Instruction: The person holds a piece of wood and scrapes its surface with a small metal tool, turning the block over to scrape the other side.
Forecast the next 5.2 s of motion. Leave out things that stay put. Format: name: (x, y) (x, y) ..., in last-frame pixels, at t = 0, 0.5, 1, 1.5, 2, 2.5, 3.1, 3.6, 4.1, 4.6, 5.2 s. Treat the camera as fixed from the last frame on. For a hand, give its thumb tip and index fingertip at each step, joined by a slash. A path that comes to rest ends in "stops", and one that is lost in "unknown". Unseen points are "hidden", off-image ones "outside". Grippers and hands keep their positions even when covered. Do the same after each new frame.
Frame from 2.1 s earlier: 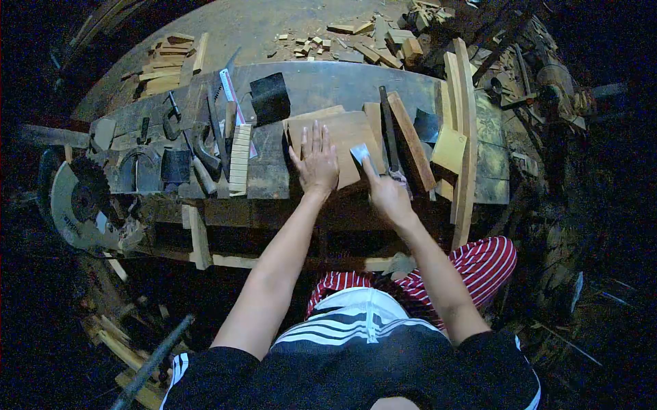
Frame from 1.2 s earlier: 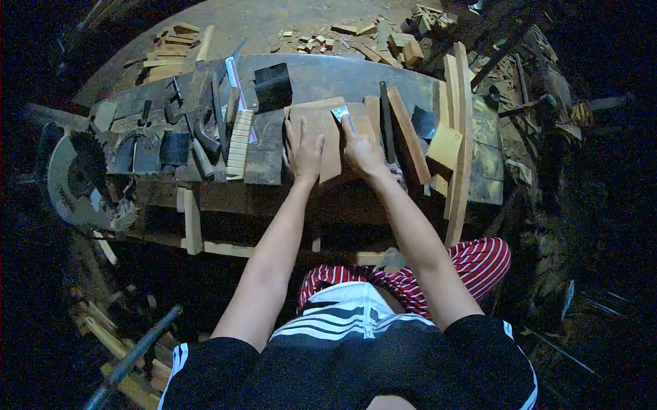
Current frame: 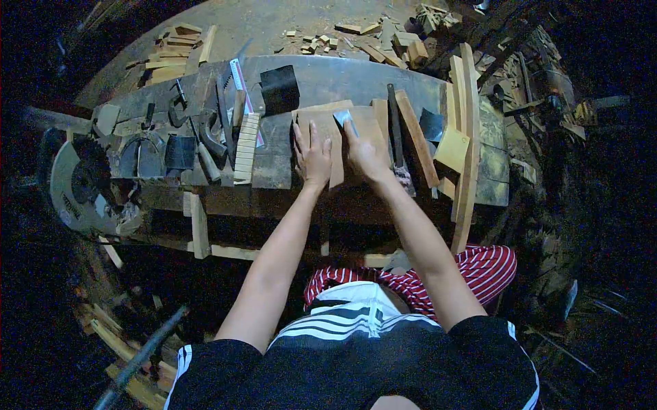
small metal scraper: (345, 121) (342, 118) (338, 119) (340, 136) (342, 155) (349, 171) (363, 168) (373, 168) (379, 167) (377, 153) (387, 165)
left hand: (329, 141)/(311, 121) (328, 140)/(313, 120) (325, 140)/(308, 121) (320, 141)/(308, 121) (318, 140)/(299, 124) (317, 140)/(299, 123) (325, 142)/(320, 121) (323, 142)/(318, 122) (334, 142)/(323, 121) stops
right hand: (354, 144)/(349, 118) (351, 139)/(345, 113) (347, 141)/(342, 114) (352, 159)/(344, 132) (357, 180)/(348, 151) (362, 198)/(354, 167) (377, 194)/(368, 166) (386, 198)/(379, 168) (391, 197)/(382, 166) (389, 181)/(381, 152) (399, 197)/(393, 167)

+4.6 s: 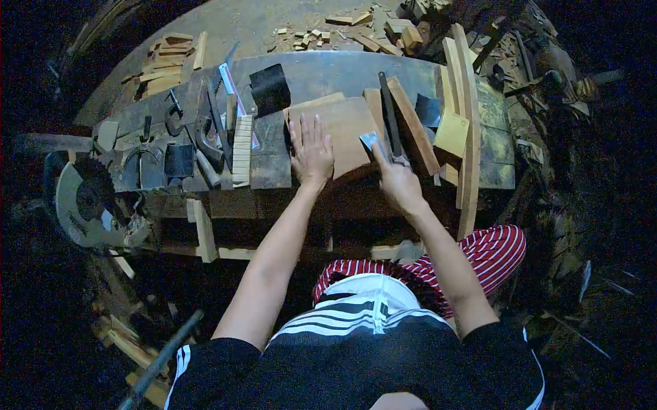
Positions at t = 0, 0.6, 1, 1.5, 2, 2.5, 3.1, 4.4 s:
small metal scraper: (372, 143) (383, 155) (372, 123) (370, 122) (360, 118) (349, 120) (339, 107) (369, 137)
right hand: (386, 172)/(376, 142) (397, 188)/(389, 157) (384, 153)/(379, 124) (380, 153)/(374, 123) (373, 146)/(365, 117) (363, 144)/(353, 117) (354, 132)/(340, 106) (382, 168)/(374, 138)

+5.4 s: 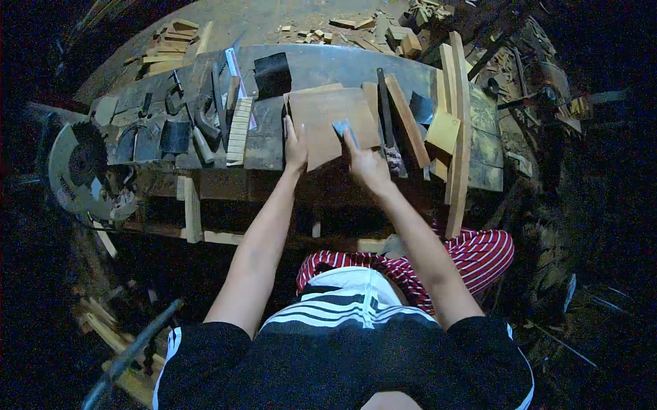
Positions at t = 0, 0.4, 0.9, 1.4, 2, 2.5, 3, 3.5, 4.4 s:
small metal scraper: (343, 130) (330, 120) (325, 117) (334, 136) (334, 119) (347, 123) (355, 125) (367, 131) (358, 124)
right hand: (359, 159)/(350, 129) (343, 144)/(333, 117) (338, 139)/(328, 113) (345, 158)/(337, 132) (342, 141)/(335, 115) (355, 148)/(348, 122) (366, 149)/(359, 123) (377, 158)/(372, 132) (369, 151)/(363, 125)

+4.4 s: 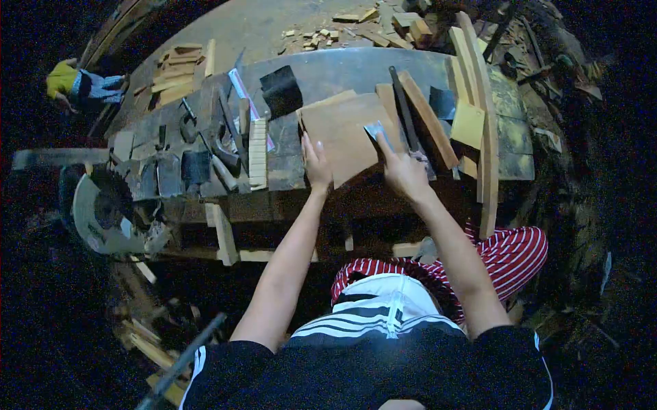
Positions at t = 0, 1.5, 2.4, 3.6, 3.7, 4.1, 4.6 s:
small metal scraper: (377, 133) hidden hidden (388, 163) (385, 155) (386, 138) (374, 112)
left hand: (319, 142)/(304, 132) (335, 142)/(307, 128) (318, 145)/(330, 132) (347, 140)/(336, 118) (347, 138)/(337, 116) (343, 132)/(334, 117) (343, 129)/(337, 108)
right hand: (392, 161)/(382, 133) (391, 145)/(416, 124) (409, 155)/(420, 132) (404, 190)/(400, 163) (401, 177)/(397, 151) (403, 167)/(396, 139) (391, 133)/(385, 110)

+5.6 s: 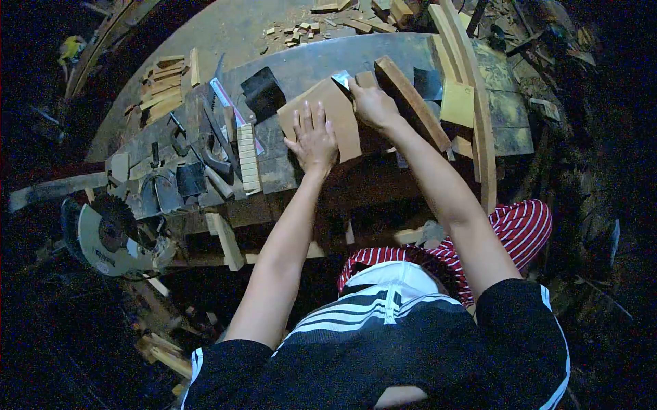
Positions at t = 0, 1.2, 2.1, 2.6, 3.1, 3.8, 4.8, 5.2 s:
small metal scraper: (344, 81) (361, 107) (364, 108) (356, 118) (356, 127) (332, 100) (349, 150) (309, 115)
right hand: (360, 101)/(353, 79) (382, 132)/(373, 111) (383, 137)/(376, 110) (376, 140)/(367, 115) (382, 149)/(369, 125) (351, 114)/(339, 98) (374, 171)/(358, 146) (331, 124)/(321, 95)

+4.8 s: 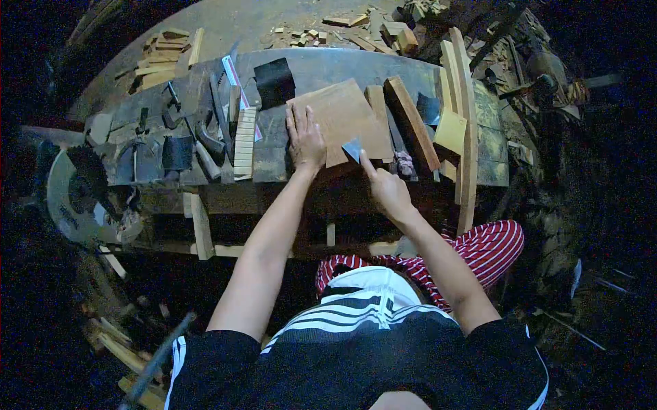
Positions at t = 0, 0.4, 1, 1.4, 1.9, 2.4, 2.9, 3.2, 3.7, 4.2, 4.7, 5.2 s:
small metal scraper: (355, 152) (333, 108) (326, 108) (329, 127) (336, 157) (328, 157) (307, 119) (325, 157) (336, 158) (331, 138) (330, 116) (341, 116)
left hand: (316, 125)/(306, 108) (315, 126)/(307, 109) (309, 123)/(283, 113) (309, 124)/(286, 115) (296, 124)/(290, 114) (285, 128)/(290, 114) (301, 128)/(290, 114) (285, 128)/(295, 113) (285, 127)/(289, 114) (301, 123)/(287, 116) (303, 122)/(287, 115) (315, 122)/(288, 114)
right hand: (375, 175)/(365, 149) (351, 122)/(352, 92) (339, 131)/(334, 108) (348, 150)/(338, 125) (358, 183)/(348, 153) (347, 184)/(337, 155) (318, 145)/(312, 120) (343, 186)/(333, 160) (353, 185)/(341, 157) (347, 165)/(337, 137) (345, 141)/(337, 115) (352, 142)/(344, 115)

